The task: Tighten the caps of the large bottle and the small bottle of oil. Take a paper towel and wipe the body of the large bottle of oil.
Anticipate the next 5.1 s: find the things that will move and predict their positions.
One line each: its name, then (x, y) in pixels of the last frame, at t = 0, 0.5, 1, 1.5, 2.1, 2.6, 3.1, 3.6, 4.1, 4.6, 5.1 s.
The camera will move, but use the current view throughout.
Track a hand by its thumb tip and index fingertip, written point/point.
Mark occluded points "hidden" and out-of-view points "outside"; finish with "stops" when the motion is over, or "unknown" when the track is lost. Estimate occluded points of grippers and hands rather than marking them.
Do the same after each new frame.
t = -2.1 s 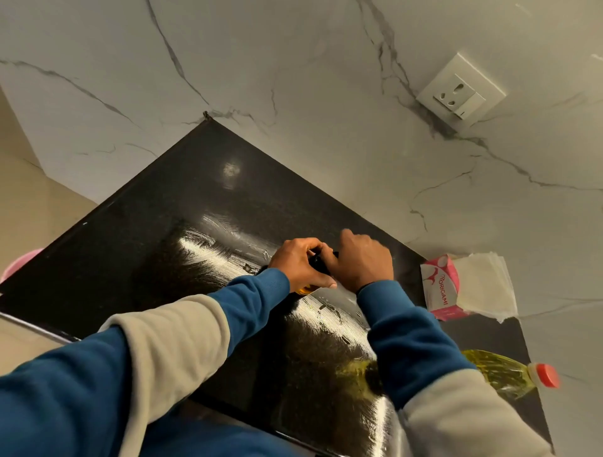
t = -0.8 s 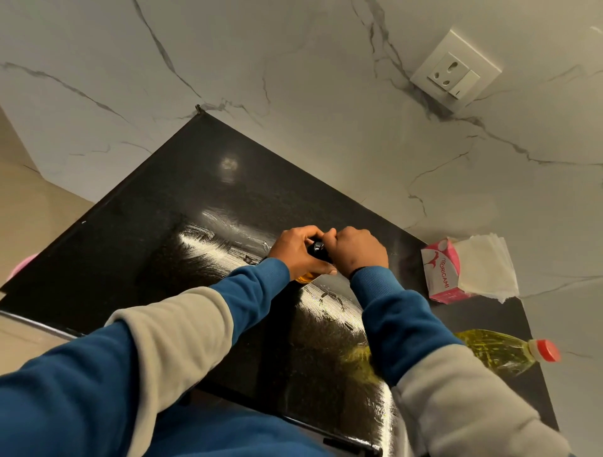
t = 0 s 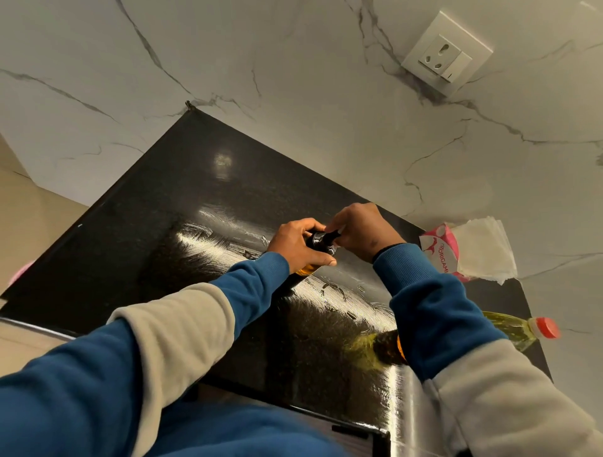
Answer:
white paper towel: hidden hidden hidden hidden hidden hidden hidden hidden (508, 245) (511, 251) (560, 250)
left hand: (334, 262)/(326, 235) (335, 264)/(327, 234) (345, 268)/(333, 229) (411, 258)/(405, 215) (570, 282)/(582, 263) (517, 252)/(508, 251) (498, 260)/(493, 257) (502, 250)/(497, 254) (502, 250)/(500, 253) (524, 236)/(515, 243) (540, 225)/(529, 215)
right hand: (331, 237)/(325, 227) (329, 234)/(330, 228) (327, 239)/(330, 224) (389, 223)/(388, 217) outside (512, 281)/(509, 277) (507, 273)/(503, 274) (505, 266)/(503, 269) (501, 260)/(507, 258) (516, 256)/(510, 258) (581, 253)/(582, 256)

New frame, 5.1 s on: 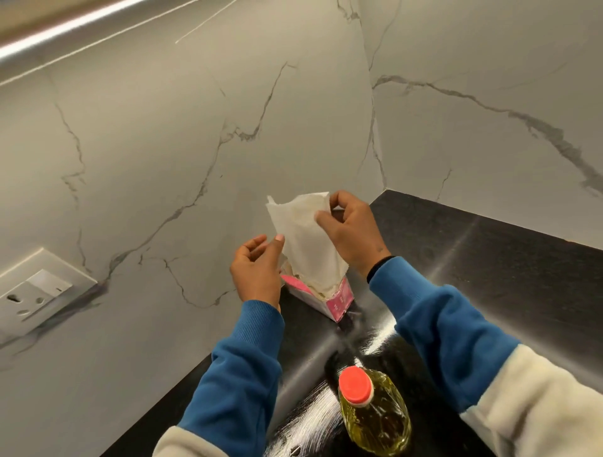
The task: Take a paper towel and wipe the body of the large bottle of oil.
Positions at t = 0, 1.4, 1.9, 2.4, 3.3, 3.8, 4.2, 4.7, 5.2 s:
large oil bottle with red cap: (373, 413) (373, 413) (373, 413) (376, 418) (363, 407) (356, 402) (364, 400) (368, 402) (360, 396)
white paper towel: (306, 236) hidden hidden (433, 424) (378, 424) (390, 403) (398, 399) (394, 405) (389, 399)

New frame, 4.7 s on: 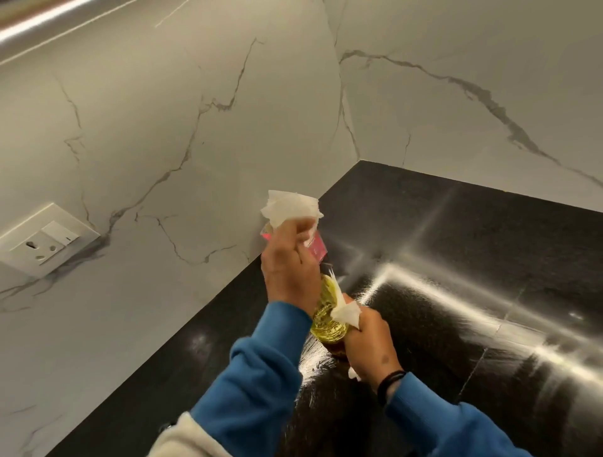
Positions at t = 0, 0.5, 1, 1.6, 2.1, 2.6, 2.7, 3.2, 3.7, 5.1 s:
white paper towel: (345, 310) (341, 306) (342, 318) (334, 291) (343, 280) (336, 284) (329, 290) (327, 287) (328, 290) (357, 323)
left hand: (292, 237)/(313, 219) (295, 252)/(310, 261) (295, 254)/(308, 254) (295, 252)/(310, 251) (293, 252)/(314, 251) (289, 255)/(307, 255) (291, 255)/(307, 257) (292, 250)/(306, 252) (293, 250)/(307, 251) (291, 236)/(310, 257)
right hand: (351, 325)/(331, 301) (347, 321)/(325, 299) (348, 332)/(335, 297) (337, 310)/(333, 268) (349, 298)/(326, 284) (339, 301)/(319, 274) (329, 303)/(322, 263) (329, 298)/(319, 260) (327, 304)/(324, 263) (361, 344)/(346, 319)

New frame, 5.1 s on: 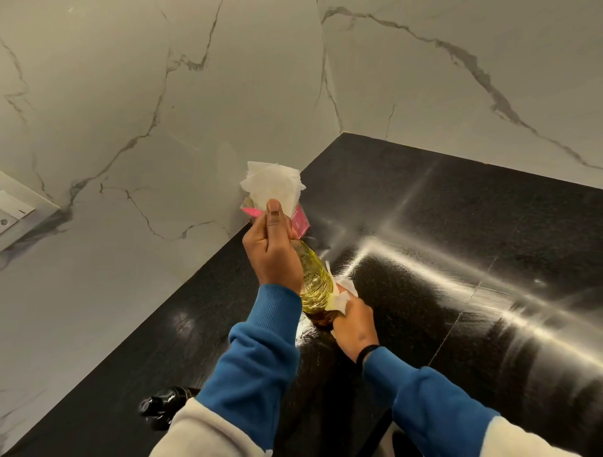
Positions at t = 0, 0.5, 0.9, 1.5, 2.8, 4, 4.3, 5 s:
large oil bottle with red cap: (312, 280) (308, 279) (304, 290) (303, 288) (310, 286) (315, 284) (309, 278) (308, 282)
white paper towel: (339, 294) (333, 293) (311, 256) (312, 257) (321, 268) (321, 262) (331, 268) (321, 252)
left hand: (271, 205)/(292, 226) (278, 204)/(294, 232) (270, 204)/(298, 232) (268, 205)/(299, 229) (268, 211)/(292, 221) (261, 220)/(288, 226) (275, 213)/(295, 231) (272, 207)/(291, 232)
right hand: (343, 314)/(329, 290) (338, 309)/(325, 272) (306, 268)/(301, 231) (308, 265)/(307, 230) (320, 277)/(312, 248) (322, 271)/(305, 259) (337, 288)/(323, 288) (323, 264)/(302, 247)

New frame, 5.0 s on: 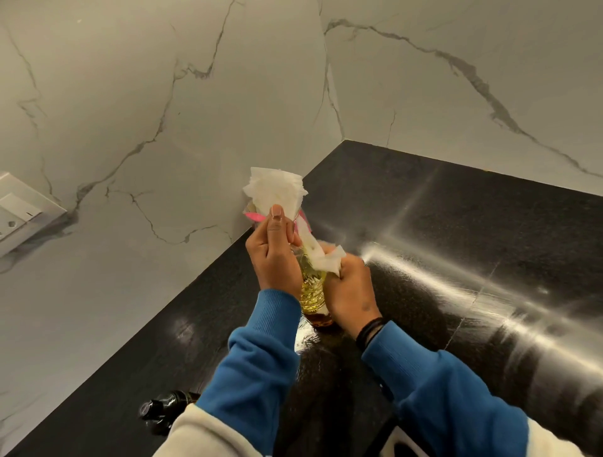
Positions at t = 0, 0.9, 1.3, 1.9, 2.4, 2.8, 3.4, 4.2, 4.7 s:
white paper towel: (323, 255) (337, 292) (313, 248) (320, 254) (341, 290) (331, 274) (309, 253) (316, 256) (331, 291)
left hand: (275, 210)/(294, 235) (263, 217)/(294, 232) (272, 204)/(300, 230) (285, 202)/(303, 237) (279, 209)/(302, 237) (280, 204)/(297, 234) (278, 203)/(297, 237) (274, 207)/(298, 233) (268, 210)/(295, 235)
right hand: (325, 268)/(304, 250) (340, 303)/(325, 290) (309, 253)/(297, 228) (315, 256)/(303, 242) (350, 302)/(331, 301) (335, 285)/(319, 261) (311, 266)/(293, 242) (318, 274)/(298, 239) (343, 302)/(325, 293)

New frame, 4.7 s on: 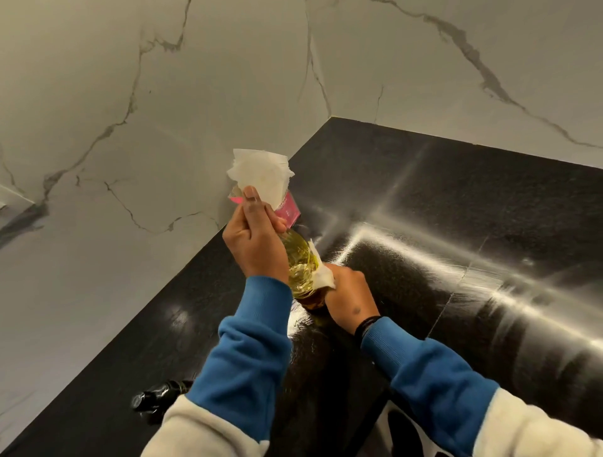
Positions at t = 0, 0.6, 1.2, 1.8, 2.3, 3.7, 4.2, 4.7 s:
large oil bottle with red cap: (300, 264) (292, 266) (286, 265) (278, 269) (285, 275) (282, 278) (203, 259) (111, 230)
white paper towel: (321, 273) (327, 276) (307, 243) (288, 244) (323, 284) (332, 302) (340, 297) (338, 325)
left hand: (251, 194)/(280, 219) (260, 188)/(278, 224) (252, 190)/(279, 222) (257, 188)/(265, 217) (268, 200)/(275, 225) (319, 288)/(281, 273) (244, 276)/(211, 245) (171, 261)/(129, 207)
right hand: (334, 284)/(316, 276) (334, 282)/(320, 287) (308, 254)/(296, 257) (287, 254)/(273, 228) (333, 291)/(324, 292) (336, 304)/(320, 303) (345, 308)/(336, 277) (307, 347)/(312, 307)

